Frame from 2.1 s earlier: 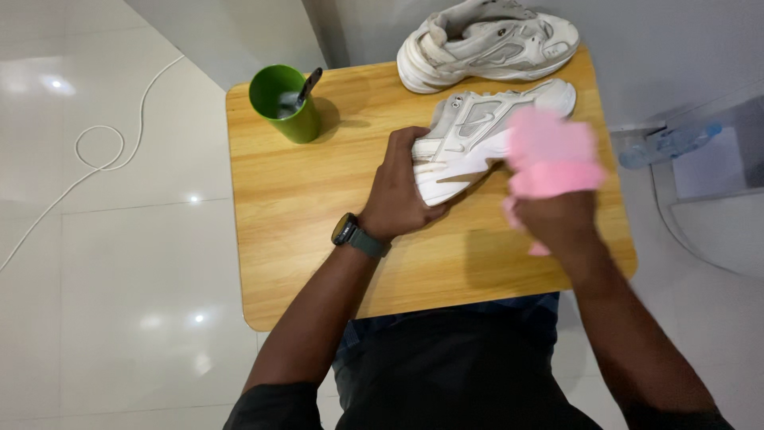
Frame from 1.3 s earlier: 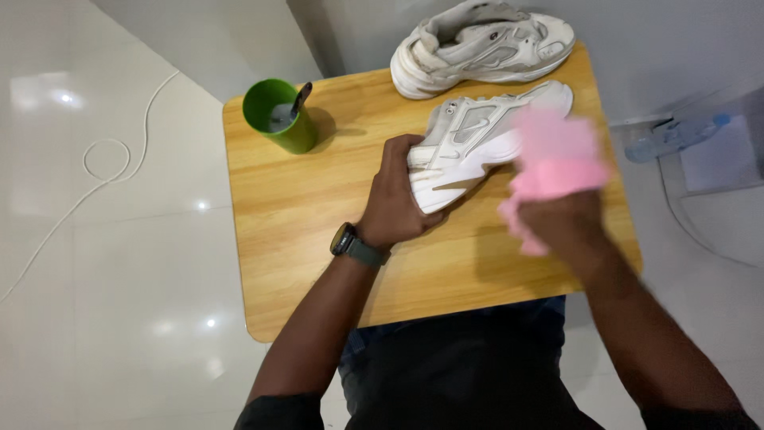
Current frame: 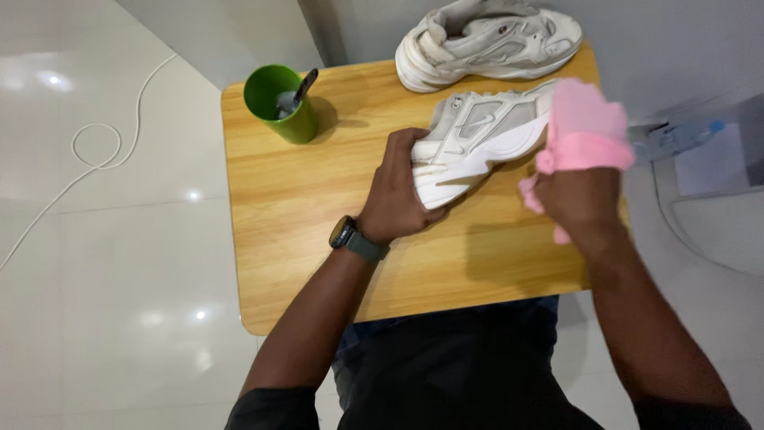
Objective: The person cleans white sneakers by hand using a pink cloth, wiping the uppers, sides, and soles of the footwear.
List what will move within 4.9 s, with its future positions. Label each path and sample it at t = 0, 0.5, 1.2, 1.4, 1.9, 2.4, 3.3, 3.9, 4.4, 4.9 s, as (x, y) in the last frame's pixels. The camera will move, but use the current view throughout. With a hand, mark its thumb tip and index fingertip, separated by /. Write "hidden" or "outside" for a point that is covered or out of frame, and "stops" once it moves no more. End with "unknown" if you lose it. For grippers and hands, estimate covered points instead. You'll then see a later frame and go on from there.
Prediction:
white sneaker: (487, 136) (480, 134) (490, 136) (492, 129) (491, 126) (482, 139) (517, 142) (499, 165) (468, 178) (478, 173)
pink cloth: (585, 137) (527, 172) (578, 140) (488, 194) (507, 186) (540, 162) (495, 206) (592, 154) (521, 149) (535, 147)
left hand: (451, 202)/(425, 132) (452, 202)/(424, 132) (450, 202)/(426, 131) (453, 201)/(427, 136) (453, 201)/(425, 132) (467, 206)/(438, 140) (473, 216)/(452, 157) (454, 222)/(467, 160) (466, 204)/(466, 175) (464, 201)/(462, 175)
right hand: (563, 126)/(569, 126) (555, 139)/(559, 144) (558, 143)/(557, 154) (473, 233)/(489, 222) (498, 194)/(521, 146) (500, 189)/(520, 141) (487, 202)/(497, 153) (533, 172)/(545, 169) (525, 182)/(502, 180) (519, 175)/(532, 181)

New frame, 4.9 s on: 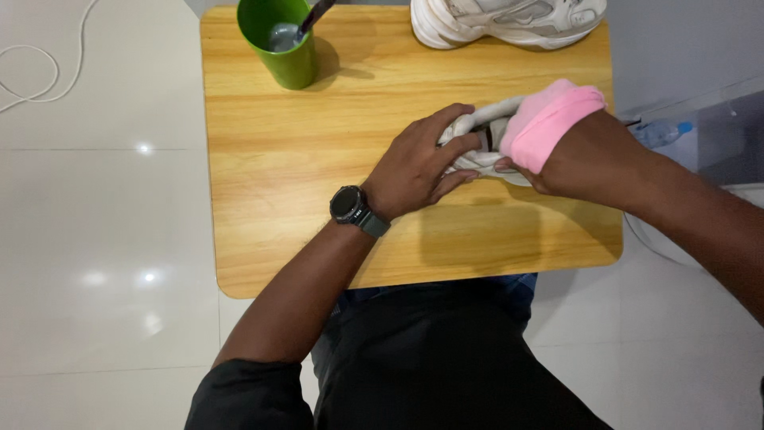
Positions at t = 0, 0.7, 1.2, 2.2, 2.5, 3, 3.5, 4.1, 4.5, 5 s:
white sneaker: (495, 143) (476, 138) (490, 140) (500, 137) (516, 140) (534, 145) (545, 152) (554, 150) (547, 149) (536, 143)
pink cloth: (549, 123) (530, 126) (546, 130) (556, 129) (595, 133) (620, 147) (682, 158) (634, 186) (656, 180) (627, 169)
left hand: (476, 172)/(478, 144) (479, 174)/(477, 138) (477, 172)/(475, 141) (478, 172)/(475, 142) (475, 171)/(480, 141) (500, 166)/(503, 148) (494, 167)/(491, 158) (491, 146)/(489, 164) (492, 155)/(499, 155) (582, 323)/(555, 346)
right hand: (527, 151)/(541, 159) (497, 171)/(500, 138) (494, 176)/(526, 149) (489, 180)/(549, 178) (559, 151)/(554, 121) (604, 164)/(601, 97) (651, 174)/(660, 118) (613, 189)/(624, 147) (630, 171)/(645, 140) (605, 163)/(628, 170)

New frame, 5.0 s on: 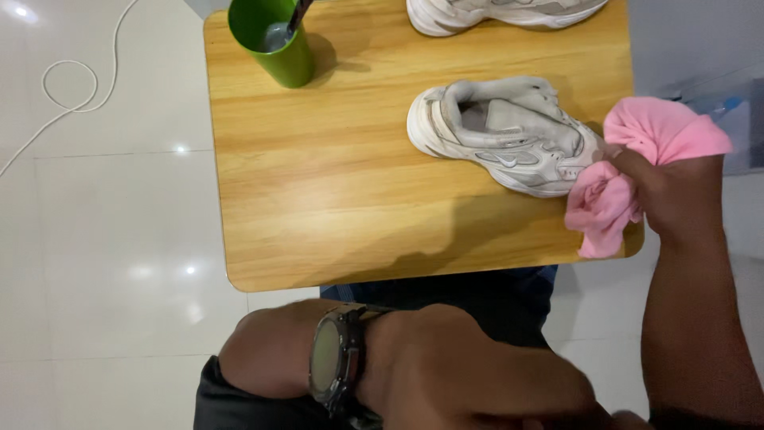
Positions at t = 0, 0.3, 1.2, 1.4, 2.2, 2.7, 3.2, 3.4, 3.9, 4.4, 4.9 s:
white sneaker: (504, 135) (504, 135) (504, 135) (505, 130) (544, 94) (580, 61) (592, 122) (597, 125) (623, 147) (667, 128) (637, 146)
pink cloth: (639, 153) (645, 155) (648, 155) (662, 149) (585, 221) (601, 164) (599, 219) (593, 221) (576, 227) (596, 223) (578, 224)
left hand: (562, 319)/(525, 343) (525, 202)/(534, 215) (438, 89)/(395, 98) (447, 120)/(425, 42) (518, 162)/(478, 34) (566, 203)/(560, 86) (577, 229)/(555, 121) (577, 233)/(553, 125) (584, 249)/(546, 128) (583, 255)/(556, 141) (586, 263)/(533, 163)
right hand: (615, 147)/(639, 154) (612, 150)/(639, 165) (619, 146)/(633, 130) (629, 146)/(655, 104) (628, 171)/(557, 188) (611, 214)/(615, 178) (553, 226)/(658, 205) (550, 228)/(648, 211) (531, 225)/(604, 195) (563, 242)/(620, 208) (529, 239)/(566, 200)

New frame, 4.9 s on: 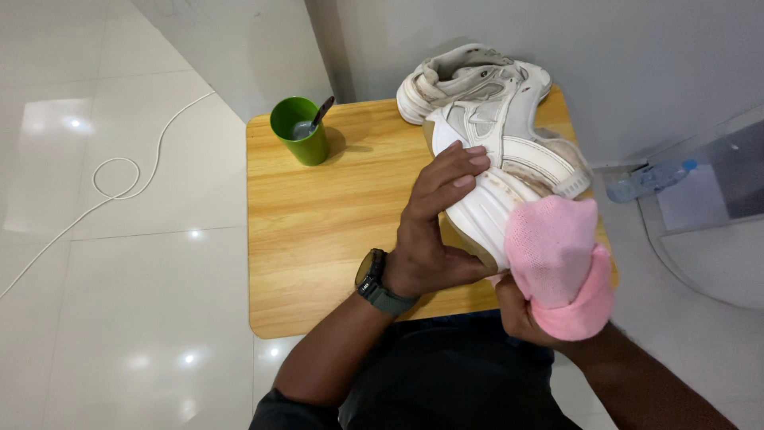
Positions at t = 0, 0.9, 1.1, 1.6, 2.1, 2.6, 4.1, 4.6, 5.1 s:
white sneaker: (507, 161) (512, 170) (510, 170) (507, 168) (510, 171) (509, 172) (478, 166) (482, 176) (486, 184)
pink cloth: (559, 265) (546, 268) (545, 267) (540, 271) (537, 273) (538, 273) (555, 231) (568, 237) (577, 222)
left hand: (528, 257)/(474, 186) (530, 258)/(465, 178) (532, 259)/(463, 175) (527, 255)/(458, 173) (538, 256)/(463, 165) (532, 257)/(459, 172) (503, 261)/(435, 182) (508, 249)/(426, 170) (506, 266)/(438, 191)
right hand: (519, 282)/(545, 245) (490, 283)/(528, 223) (486, 286)/(525, 224) (509, 283)/(495, 264) (516, 248)/(522, 254) (507, 258)/(531, 252) (522, 243)/(576, 215) (621, 226)/(554, 179) (624, 222)/(587, 212)

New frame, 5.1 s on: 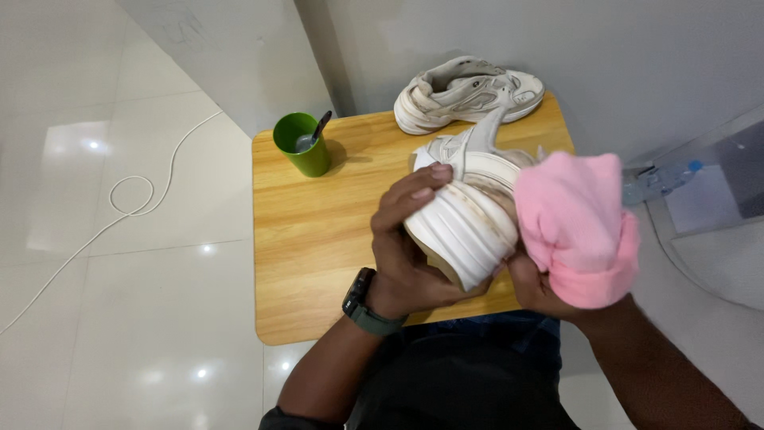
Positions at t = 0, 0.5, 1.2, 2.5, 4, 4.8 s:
white sneaker: (472, 191) (476, 196) (447, 175) (461, 188) (444, 171) (442, 171)
pink cloth: (575, 227) (570, 218) (525, 226) (523, 252) (501, 175) (501, 183)
left hand: (494, 269)/(423, 198) (497, 274)/(435, 195) (450, 210)/(400, 157) (417, 155)/(418, 138) (413, 162)/(419, 149) (409, 162)/(415, 152)
right hand: (622, 226)/(585, 217) (581, 222)/(533, 190) (487, 259)/(469, 209) (469, 214)/(467, 201) (482, 158)/(476, 145) (474, 171)/(461, 147)

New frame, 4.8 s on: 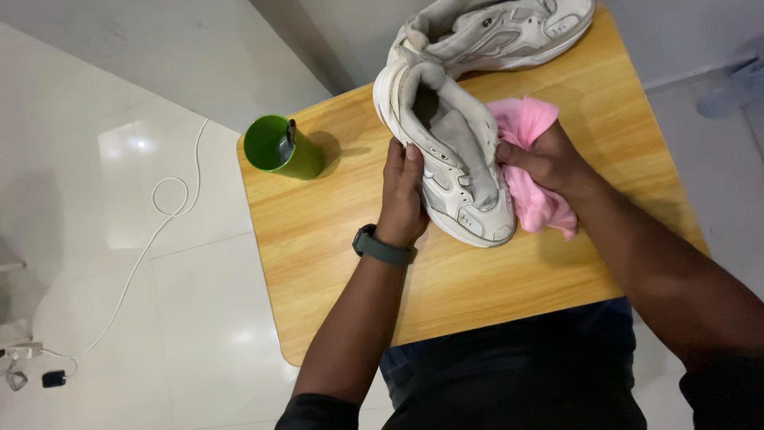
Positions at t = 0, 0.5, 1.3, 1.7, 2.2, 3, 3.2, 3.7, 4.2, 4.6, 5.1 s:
pink cloth: (529, 158) (530, 156) (595, 176) (535, 228) (525, 234) (533, 228) (558, 240) (546, 244) (548, 233) (543, 232) (542, 230)
left hand: (409, 145)/(417, 126) (411, 146)/(418, 128) (404, 133)/(408, 117) (411, 135)/(410, 110) (410, 134)/(408, 110) (412, 135)/(407, 110) (413, 136)/(408, 110) (414, 135)/(404, 110) (412, 136)/(403, 110) stops
right hand: (491, 148)/(471, 115) (492, 148)/(477, 116) (582, 198)/(561, 189) (513, 261)/(512, 234) (511, 261)/(493, 223) (522, 263)/(495, 222) (533, 270)/(538, 250) (516, 277)/(502, 216) (517, 272)/(514, 232) (513, 265)/(516, 234) (511, 263)/(533, 269)

